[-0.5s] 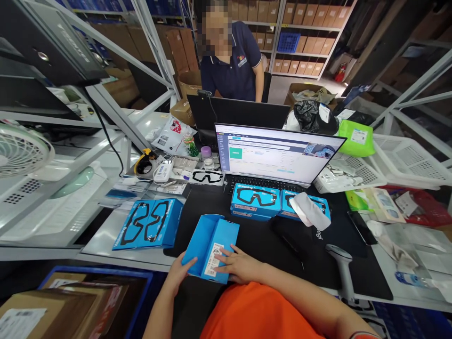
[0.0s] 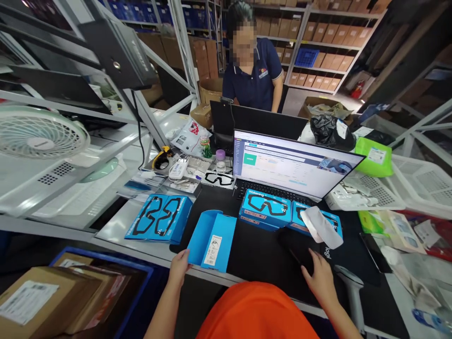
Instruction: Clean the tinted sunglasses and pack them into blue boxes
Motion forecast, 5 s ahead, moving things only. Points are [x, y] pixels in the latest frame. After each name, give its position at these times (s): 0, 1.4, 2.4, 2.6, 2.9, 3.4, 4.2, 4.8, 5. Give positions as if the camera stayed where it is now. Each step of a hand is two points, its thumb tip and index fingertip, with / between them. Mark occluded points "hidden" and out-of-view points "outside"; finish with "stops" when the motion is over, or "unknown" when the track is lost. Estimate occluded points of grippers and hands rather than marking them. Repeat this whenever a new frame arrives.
black zippered sunglasses case: [298, 248] [250, 241] [272, 252] [263, 235] [254, 235] [238, 226] [261, 253] [262, 252] [265, 251]
grey cloth sunglasses pouch: hidden hidden hidden hidden hidden [236, 225] [259, 246] [313, 258] [299, 259]
left hand: [189, 245]/[190, 248] [249, 239]/[234, 219] [268, 258]/[260, 229] [262, 223]/[251, 213] [247, 217]/[243, 211] [225, 218]/[230, 212] [262, 274]/[260, 246] [258, 270]/[256, 247] [264, 270]/[259, 249]
right hand: [304, 263]/[307, 249] [291, 257]/[286, 247] [294, 281]/[291, 283] [271, 287]/[265, 286] [269, 295]/[265, 294] [262, 268]/[263, 271] [275, 254]/[270, 251] [318, 254]/[313, 249] [306, 260]/[302, 254]

